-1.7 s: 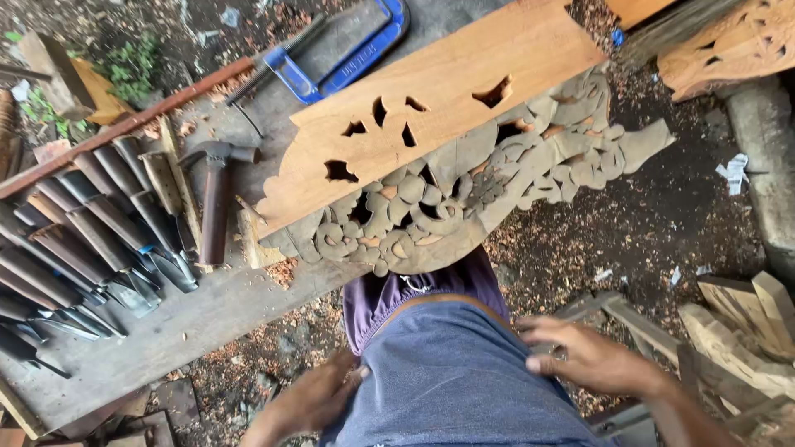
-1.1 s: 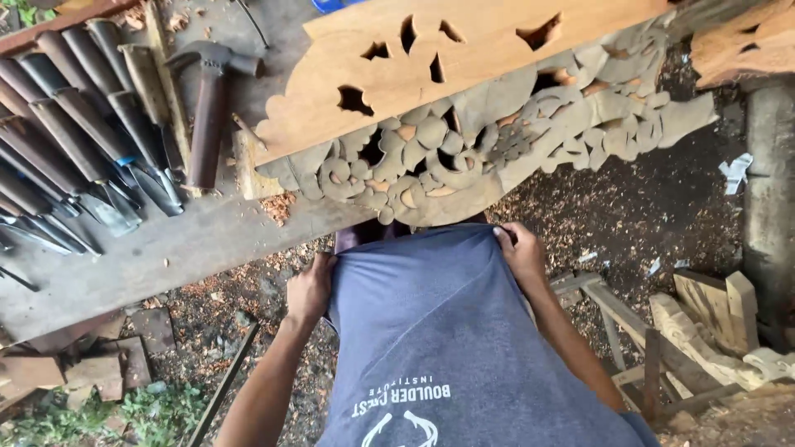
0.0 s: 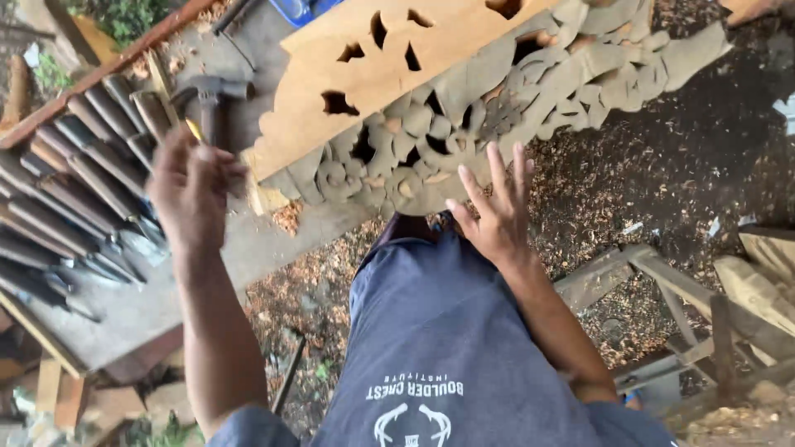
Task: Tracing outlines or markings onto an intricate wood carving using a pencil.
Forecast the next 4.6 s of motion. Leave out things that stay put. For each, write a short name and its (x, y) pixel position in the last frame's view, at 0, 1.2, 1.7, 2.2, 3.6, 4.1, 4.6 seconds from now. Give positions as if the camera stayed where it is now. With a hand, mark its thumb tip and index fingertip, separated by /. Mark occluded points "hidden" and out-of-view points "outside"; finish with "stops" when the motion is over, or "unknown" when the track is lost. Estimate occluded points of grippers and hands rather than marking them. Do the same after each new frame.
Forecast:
short yellow pencil with red eraser: (196, 133) hidden hidden hidden hidden (299, 204) (227, 211)
left hand: (204, 150)/(195, 123) (171, 238)/(182, 227) (174, 280)/(176, 272) (231, 313)/(228, 307) (431, 242)/(447, 227) (331, 211)/(323, 179) (269, 225)/(261, 211)

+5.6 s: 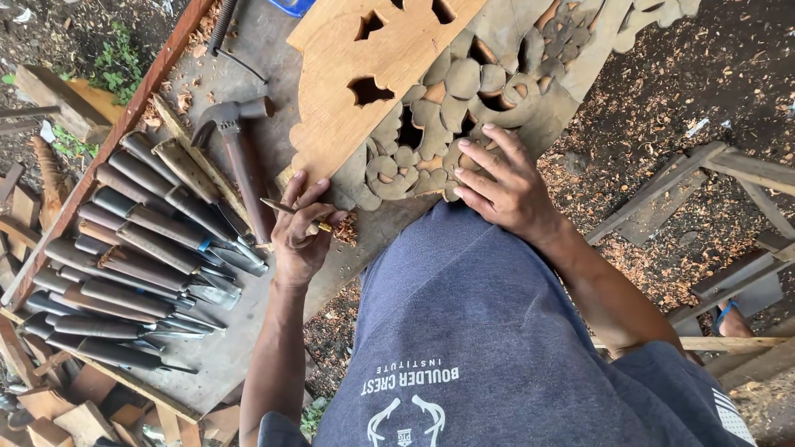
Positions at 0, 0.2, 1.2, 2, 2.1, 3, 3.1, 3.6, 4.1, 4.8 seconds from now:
short yellow pencil with red eraser: (298, 215) (301, 214) (417, 163) (423, 176) (413, 174) (413, 177) (415, 176) (391, 188) (406, 200) (397, 190)
left hand: (345, 215)/(328, 209) (344, 215)/(329, 207) (443, 152)/(439, 145) (444, 165)/(442, 155) (439, 166)/(435, 157) (440, 169)/(436, 163) (443, 169)/(439, 163) (419, 180)/(415, 174) (428, 190)/(426, 184) (419, 179)/(415, 175)
right hand: (456, 192)/(461, 173) (455, 193)/(461, 173) (458, 193)/(459, 157) (461, 193)/(462, 162) (462, 194)/(463, 163) (465, 192)/(449, 177) (464, 191)/(449, 177) stops

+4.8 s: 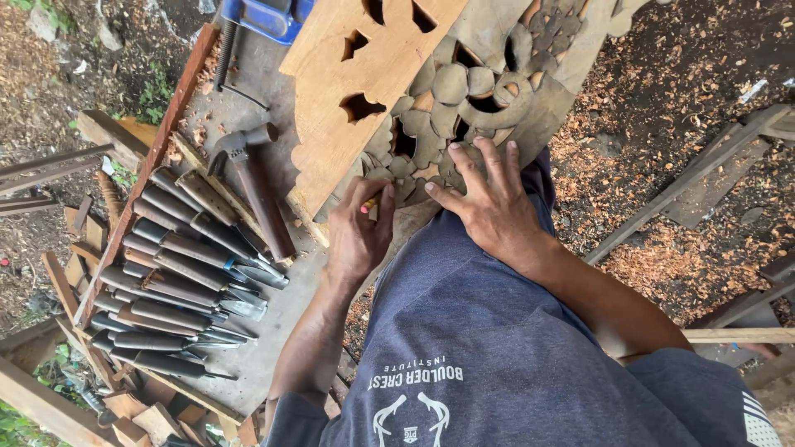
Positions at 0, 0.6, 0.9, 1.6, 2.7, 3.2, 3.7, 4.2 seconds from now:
short yellow pencil with red eraser: (370, 204) (410, 204) (404, 209) (410, 184) (418, 151) (415, 126) (455, 153) (438, 166)
left hand: (392, 190)/(388, 186) (430, 188)/(428, 179) (425, 197)/(424, 187) (439, 178)/(438, 171) (445, 150)/(440, 144) (454, 126)/(450, 121) (477, 149)/(477, 136) (462, 161)/(464, 148)
right hand: (447, 199)/(431, 187) (447, 197)/(448, 169) (444, 197)/(456, 178) (449, 195)/(461, 160) (455, 185)/(460, 163) (453, 179)/(473, 140) (451, 182)/(521, 110) (452, 183)/(514, 112)

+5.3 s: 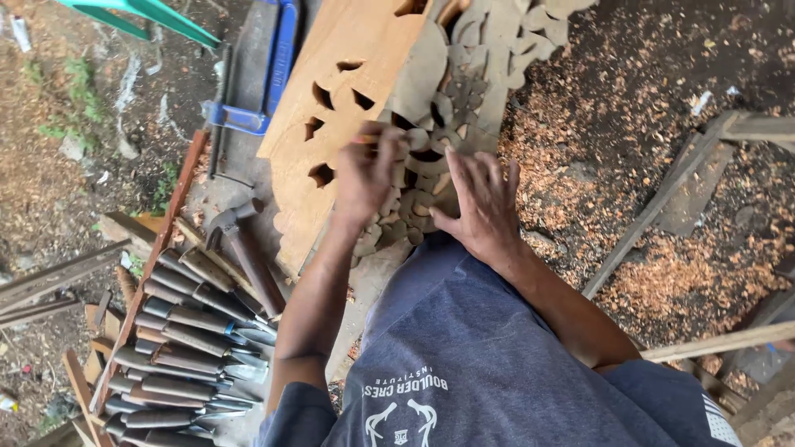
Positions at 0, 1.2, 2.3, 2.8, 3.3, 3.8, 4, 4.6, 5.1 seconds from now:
short yellow pencil with red eraser: (368, 139) (345, 191) (343, 170) (337, 181) (349, 174) (354, 138) (358, 142) (358, 145) (366, 149)
left hand: (398, 139)/(399, 138) (360, 177)/(357, 173) (363, 156)/(365, 152) (355, 164)/(358, 161) (369, 162)/(365, 158) (378, 132)/(377, 130) (382, 135)/(380, 132) (376, 133)/(373, 132) (384, 136)/(379, 134)
right hand: (432, 216)/(452, 148) (421, 181)/(414, 174) (412, 186)/(383, 175) (399, 178)/(400, 149) (395, 177)/(400, 149) (400, 179)/(409, 156) (400, 178)/(400, 144) stops

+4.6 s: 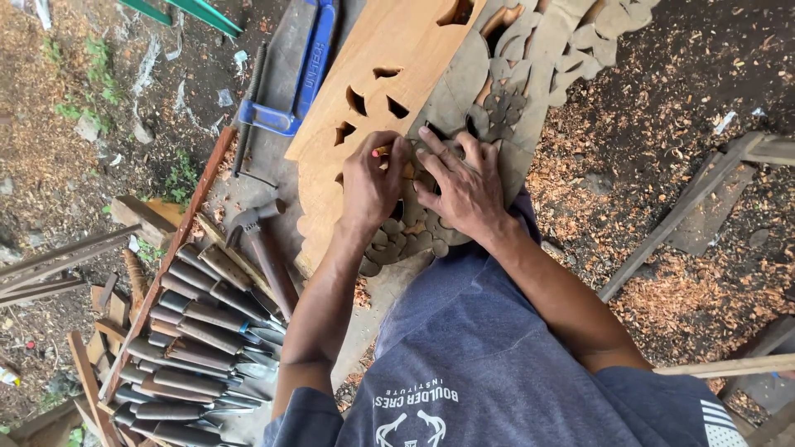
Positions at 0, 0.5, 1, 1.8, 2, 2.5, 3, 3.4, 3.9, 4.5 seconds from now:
short yellow pencil with red eraser: (383, 151) (390, 155) (385, 147) (391, 188) (386, 197) (392, 205) (390, 199) (363, 206) (395, 229) (398, 175)
left hand: (402, 141)/(399, 139) (409, 144)/(404, 141) (402, 135)/(399, 134) (411, 177)/(407, 169) (408, 185)/(405, 176) (411, 199)/(408, 192) (410, 194)/(407, 190) (391, 197)/(392, 197) (415, 218)/(414, 210) (421, 170)/(417, 165)
right hand: (420, 188)/(425, 155) (421, 188)/(426, 154) (423, 188)/(428, 156) (424, 190)/(425, 156) (426, 192)/(423, 157) (424, 190)/(422, 157) (426, 194)/(422, 159) (425, 194)/(426, 178) (428, 208)/(427, 179) (427, 203)/(440, 159)

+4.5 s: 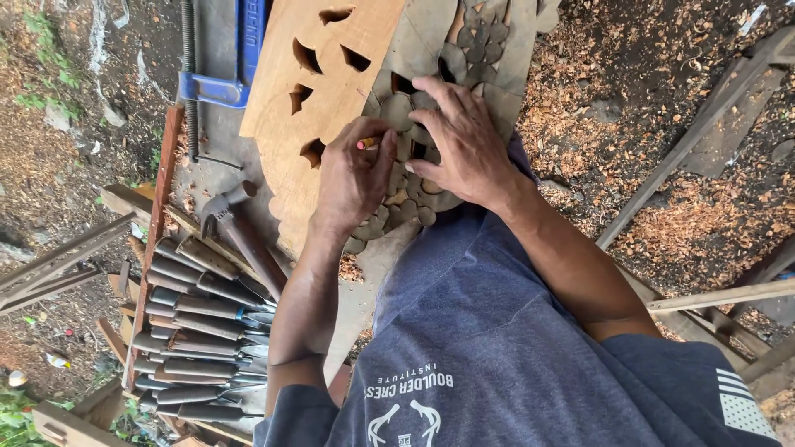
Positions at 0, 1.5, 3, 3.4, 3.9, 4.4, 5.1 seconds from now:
short yellow pencil with red eraser: (369, 143) (356, 130) (401, 86) (433, 88) (430, 92) (413, 76) (419, 68)
left hand: (393, 133)/(389, 128) (378, 116)/(376, 118) (433, 76)/(430, 73) (463, 80)/(456, 71) (455, 83)/(450, 75) (444, 66)/(440, 67) (443, 56)/(439, 55)
right hand: (410, 168)/(416, 116) (443, 134)/(455, 111) (443, 124)/(474, 76) (442, 128)/(467, 94) (444, 124)/(470, 88) (442, 128)/(475, 80) (443, 134)/(467, 70)

